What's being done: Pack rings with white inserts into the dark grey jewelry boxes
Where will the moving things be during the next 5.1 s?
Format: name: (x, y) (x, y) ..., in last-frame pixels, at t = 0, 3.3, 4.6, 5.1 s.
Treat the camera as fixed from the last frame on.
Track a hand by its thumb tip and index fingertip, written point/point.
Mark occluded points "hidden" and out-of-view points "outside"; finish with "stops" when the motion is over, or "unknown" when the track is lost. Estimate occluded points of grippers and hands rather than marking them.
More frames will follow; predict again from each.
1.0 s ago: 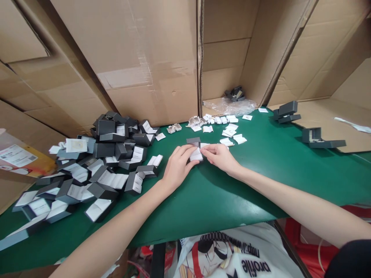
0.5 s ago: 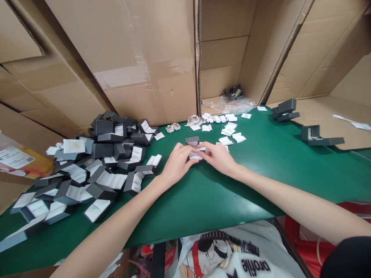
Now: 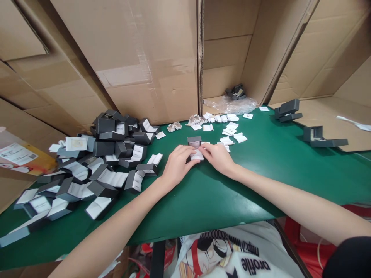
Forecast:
dark grey jewelry box with white lining: (195, 148) (151, 141) stops
open dark grey jewelry box: (235, 93) (235, 93) (231, 91) (238, 84)
left hand: (199, 160)/(197, 155) (182, 160)/(187, 150) unknown
right hand: (200, 149)/(199, 151) (257, 93)/(250, 89) (222, 90)/(223, 91) (236, 85)/(239, 92)

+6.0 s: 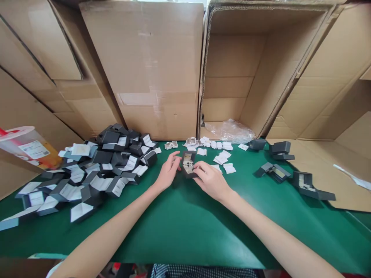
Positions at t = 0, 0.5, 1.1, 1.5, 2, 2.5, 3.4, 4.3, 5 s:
dark grey hinged jewelry box: (188, 164) (180, 170) (180, 170) (182, 171) (184, 172) (184, 172) (187, 173) (193, 175) (193, 175)
white fabric liner: hidden hidden hidden hidden hidden (214, 172) (204, 171) (213, 177) (212, 176)
white moulded ring insert: (191, 142) (191, 142) (191, 142) (191, 142) (188, 144) (210, 151) (214, 152) stops
left hand: (179, 160)/(181, 154) (180, 163)/(181, 164) (180, 164)/(181, 163) (181, 164)/(182, 166) (182, 166)/(180, 170) (183, 166)/(183, 168) (186, 168)/(188, 164) (190, 173)/(190, 170) (190, 173)/(189, 172)
right hand: (196, 177)/(191, 175) (198, 184)/(195, 182) (204, 175)/(201, 177) (202, 170)/(200, 174) (190, 143)/(189, 143) (211, 149)/(213, 141) (204, 170)/(203, 163) (211, 187)/(206, 179) (221, 167)/(217, 165)

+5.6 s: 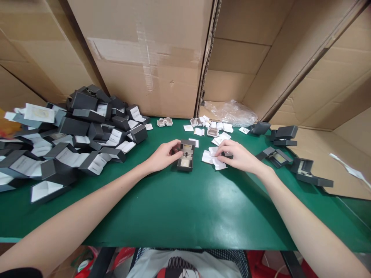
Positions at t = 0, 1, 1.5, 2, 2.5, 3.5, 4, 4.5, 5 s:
dark grey hinged jewelry box: (186, 155) (189, 159) (189, 159) (189, 159) (190, 156) (195, 160) stops
white fabric liner: (208, 157) (209, 153) (214, 152) (217, 158) (213, 154) (196, 161) stops
creased white fabric liner: (219, 163) (212, 156) (213, 160) (203, 190) stops
left hand: (184, 153)/(181, 152) (188, 156)/(185, 157) (188, 156)/(185, 158) (188, 156)/(186, 158) (188, 154)/(188, 150) (191, 157)/(193, 158) (191, 154)/(193, 153) stops
right hand: (220, 157)/(217, 158) (216, 152)/(212, 149) (218, 157)/(221, 150) (216, 157)/(217, 152) (211, 152)/(215, 148) (202, 158)/(204, 150) (202, 158)/(204, 154) (200, 159)/(197, 161) (203, 156)/(200, 157)

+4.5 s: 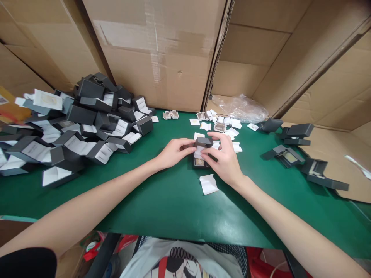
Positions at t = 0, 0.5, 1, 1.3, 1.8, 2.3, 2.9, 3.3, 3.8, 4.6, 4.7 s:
left hand: (197, 148)/(201, 145) (197, 148)/(200, 147) (197, 148)/(199, 149) (196, 149)/(199, 149) (198, 155)/(198, 152) (198, 158)/(196, 151) (198, 154)/(193, 151) (196, 148)/(191, 149) (195, 147)/(195, 147) (194, 155)/(198, 148) (195, 156)/(198, 148)

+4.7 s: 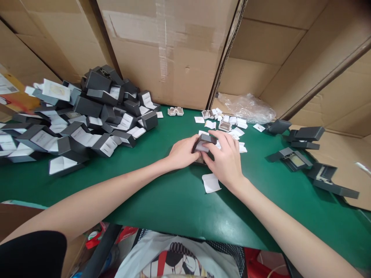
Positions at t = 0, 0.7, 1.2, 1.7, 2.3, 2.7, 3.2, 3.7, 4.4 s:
dark grey hinged jewelry box: (203, 148) (203, 148) (202, 150) (196, 144) (198, 144) stops
white moulded ring insert: (225, 126) (225, 126) (225, 126) (225, 126) (225, 126) (226, 127) (229, 138) (238, 133) (225, 142)
left hand: (198, 153)/(201, 145) (198, 154)/(201, 146) (202, 146)/(202, 142) (196, 138)/(193, 140) (196, 141)/(196, 140) (196, 142)/(197, 140) (196, 142)/(196, 141) (196, 143)/(195, 143) (196, 143)/(197, 136)
right hand: (208, 150)/(203, 148) (205, 150)/(204, 150) (210, 150)/(204, 146) (231, 140)/(228, 133) (226, 144)/(223, 138) (224, 141)/(222, 135) (226, 142)/(226, 135) (244, 129)/(240, 128) (230, 138)/(229, 135)

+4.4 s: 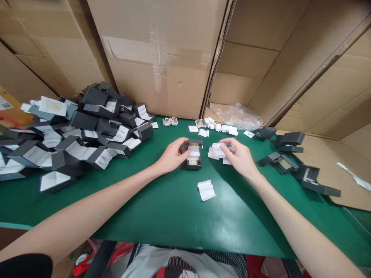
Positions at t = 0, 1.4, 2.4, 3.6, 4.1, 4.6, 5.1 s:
white moulded ring insert: (219, 150) (212, 155) (200, 163) (196, 164) stops
left hand: (191, 151)/(192, 145) (192, 152)/(193, 148) (195, 156)/(196, 151) (191, 153)/(186, 155) (193, 154)/(191, 156) stops
right hand: (222, 146)/(221, 143) (212, 162)/(209, 150) (201, 167)/(196, 160) (203, 170)/(198, 168) (202, 172)/(197, 169) (202, 171)/(196, 169) (203, 168)/(194, 165)

